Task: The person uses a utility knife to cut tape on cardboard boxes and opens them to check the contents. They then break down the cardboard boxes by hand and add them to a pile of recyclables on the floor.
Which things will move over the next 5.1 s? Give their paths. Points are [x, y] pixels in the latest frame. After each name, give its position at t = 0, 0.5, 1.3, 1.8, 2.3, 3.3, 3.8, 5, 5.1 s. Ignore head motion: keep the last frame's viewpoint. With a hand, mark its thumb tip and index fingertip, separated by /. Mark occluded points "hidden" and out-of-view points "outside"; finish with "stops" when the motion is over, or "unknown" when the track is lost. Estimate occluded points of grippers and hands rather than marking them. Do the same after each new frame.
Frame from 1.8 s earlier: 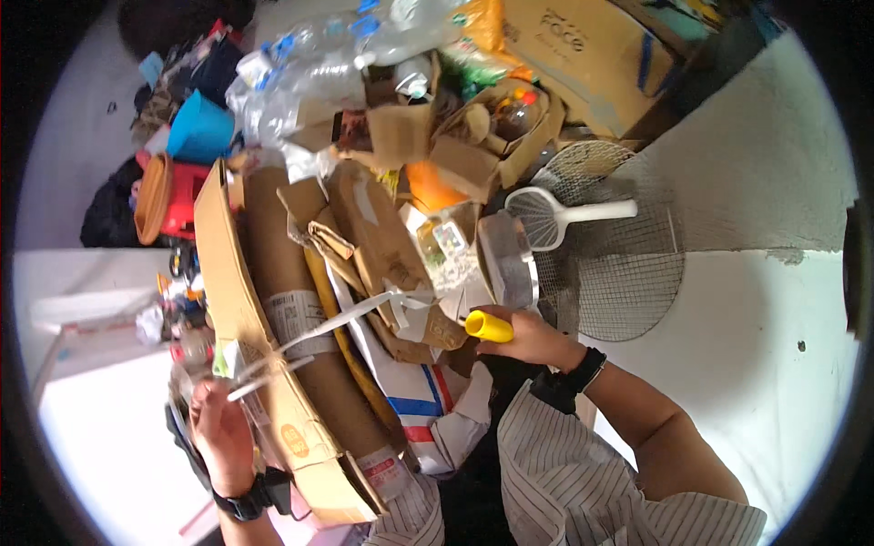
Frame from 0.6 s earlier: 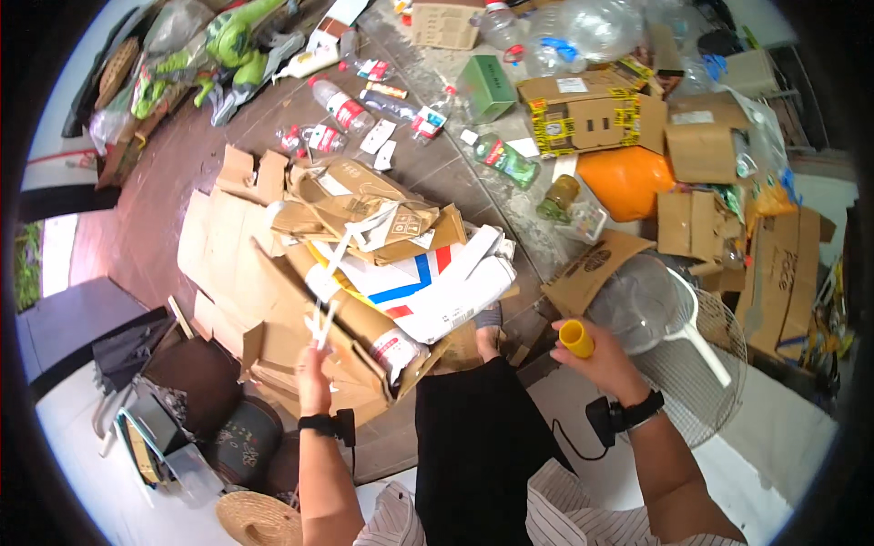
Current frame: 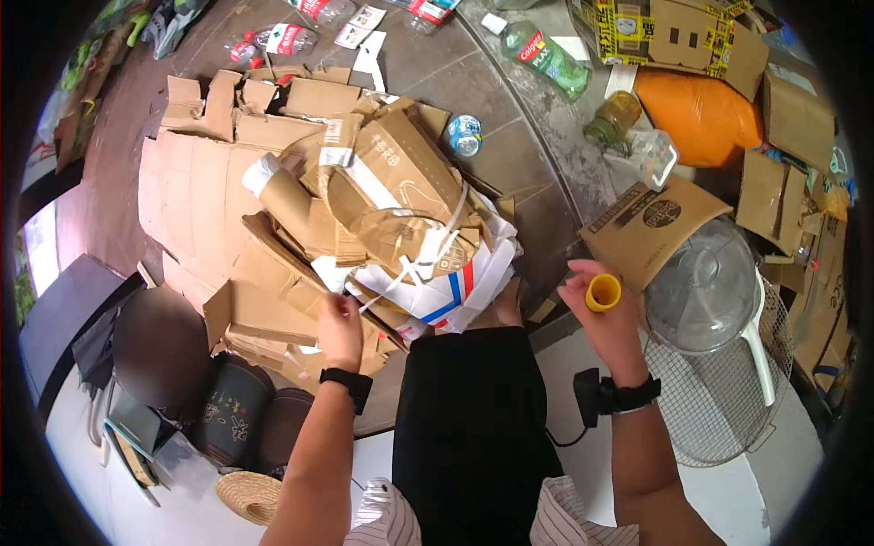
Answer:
yellow-handled utility knife: [602, 293] [500, 270] [492, 279] [435, 288] [450, 293] [460, 261] [594, 192] [514, 178] [517, 176]
flattened brown box with white tape: [396, 191] [396, 191] [396, 191] [396, 191] [396, 191] [396, 191] [396, 191] [486, 162] [488, 161]
white tying strap: [410, 266] [431, 254] [430, 265] [410, 297] [433, 328] [421, 296] [313, 333] hidden hidden
left hand: [352, 300]/[344, 300] [410, 275]/[402, 258] [415, 285]/[410, 281] [410, 305]/[405, 299] [423, 316]/[423, 304] [404, 312]/[405, 300] [261, 331]/[262, 328] [390, 289]/[392, 279] [442, 263]/[445, 253]
right hand: [563, 291]/[575, 265] [493, 280]/[498, 260] [486, 290]/[483, 273] [446, 284]/[439, 268] [447, 308]/[447, 284] [453, 287]/[460, 264] [561, 197]/[573, 206] [512, 194]/[523, 166] [515, 191]/[521, 173]

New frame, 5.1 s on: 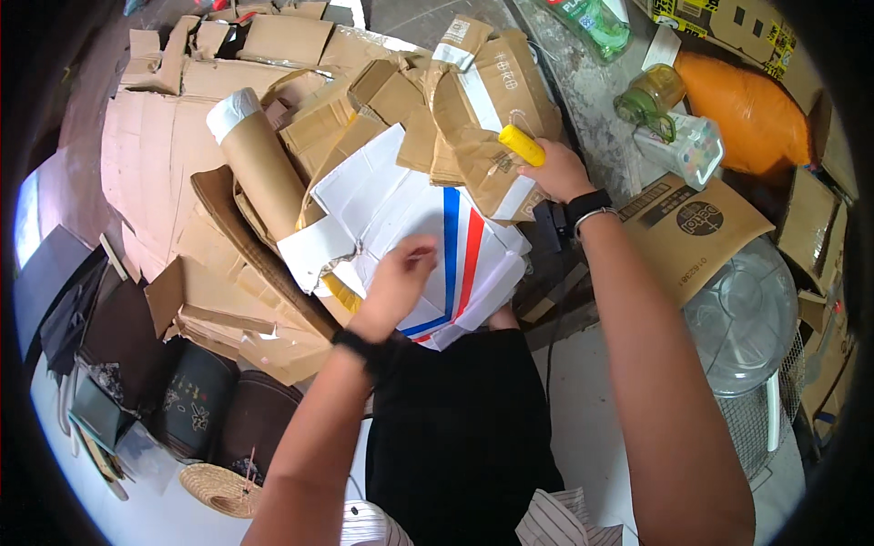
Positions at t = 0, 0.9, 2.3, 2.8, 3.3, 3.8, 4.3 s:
left hand: [419, 252]/[424, 238] [327, 487]/[292, 462] unknown

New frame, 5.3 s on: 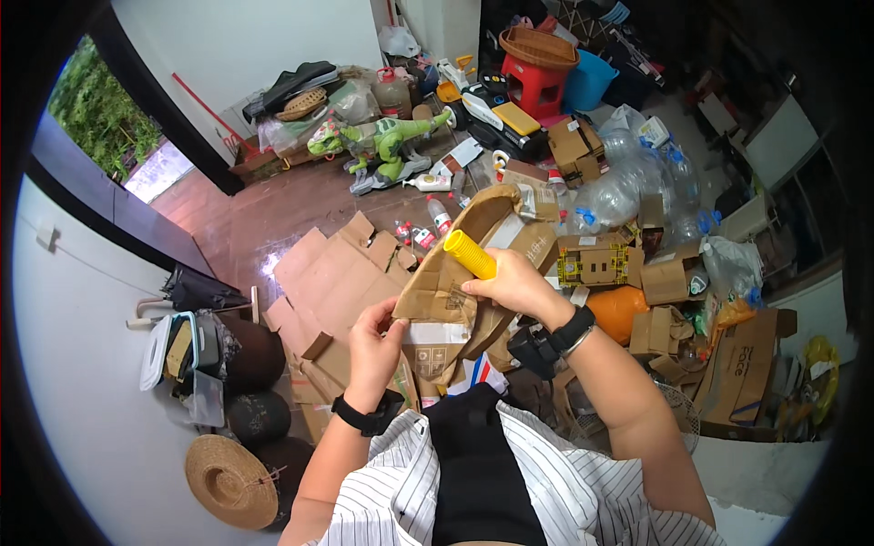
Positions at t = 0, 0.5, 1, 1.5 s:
yellow-handled utility knife: [472, 257] [471, 267] [469, 282] [482, 248]
flattened brown box with white tape: [467, 284] [472, 292] [460, 267] [451, 281]
left hand: [402, 317]/[398, 295] [406, 298]/[402, 281] [403, 272]/[405, 271] [408, 281]/[401, 279]
right hand: [465, 282]/[478, 265] [464, 293]/[478, 272] [459, 294]/[470, 263] [473, 260]/[477, 251]

